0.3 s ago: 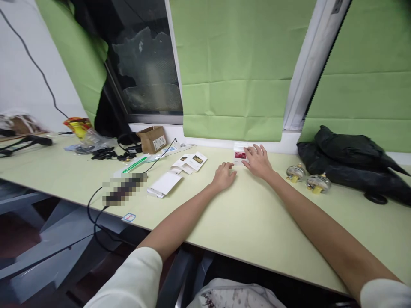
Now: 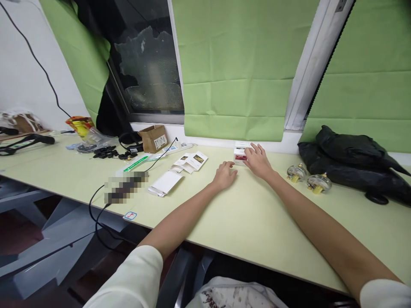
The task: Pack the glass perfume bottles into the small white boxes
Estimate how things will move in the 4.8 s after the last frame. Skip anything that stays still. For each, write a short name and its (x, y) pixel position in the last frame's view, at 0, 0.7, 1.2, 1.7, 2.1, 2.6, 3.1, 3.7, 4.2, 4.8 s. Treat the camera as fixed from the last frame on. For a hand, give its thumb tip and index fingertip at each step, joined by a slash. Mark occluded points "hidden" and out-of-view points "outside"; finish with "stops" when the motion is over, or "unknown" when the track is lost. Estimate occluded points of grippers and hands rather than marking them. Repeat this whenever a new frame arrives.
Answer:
small white box with red picture: (241, 157) (243, 173) (245, 174) (245, 175) (246, 174) (248, 172) (247, 173) (248, 171) (245, 170) (245, 170)
left hand: (235, 171)/(235, 165) (251, 179)/(238, 164) (253, 181)/(240, 169) (253, 181)/(239, 172) (250, 181)/(242, 163) (244, 174)/(245, 168) (255, 182)/(242, 168) (253, 181)/(242, 169) (251, 180)/(237, 160) (251, 180)/(238, 158)
right hand: (245, 160)/(244, 152) (246, 170)/(249, 166) (247, 166)/(252, 167) (249, 166)/(252, 168) (251, 165)/(245, 160) (252, 164)/(248, 160) (247, 163)/(249, 167) (260, 157)/(250, 155) (255, 160)/(260, 167) (253, 163)/(249, 164)

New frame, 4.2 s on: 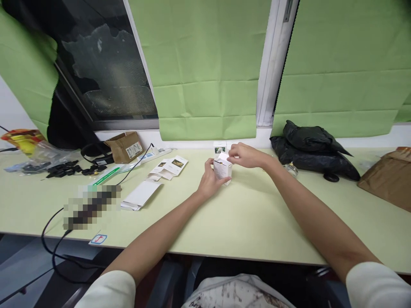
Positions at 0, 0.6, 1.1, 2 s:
small white box with red picture: (223, 169) (223, 170) (222, 167) (229, 178)
left hand: (230, 178)/(215, 161) (230, 178)/(216, 159) (224, 179)/(219, 154) (229, 187)/(226, 169)
right hand: (231, 159)/(235, 165) (229, 162)/(227, 163) (227, 163)/(230, 163) (234, 178)/(239, 180)

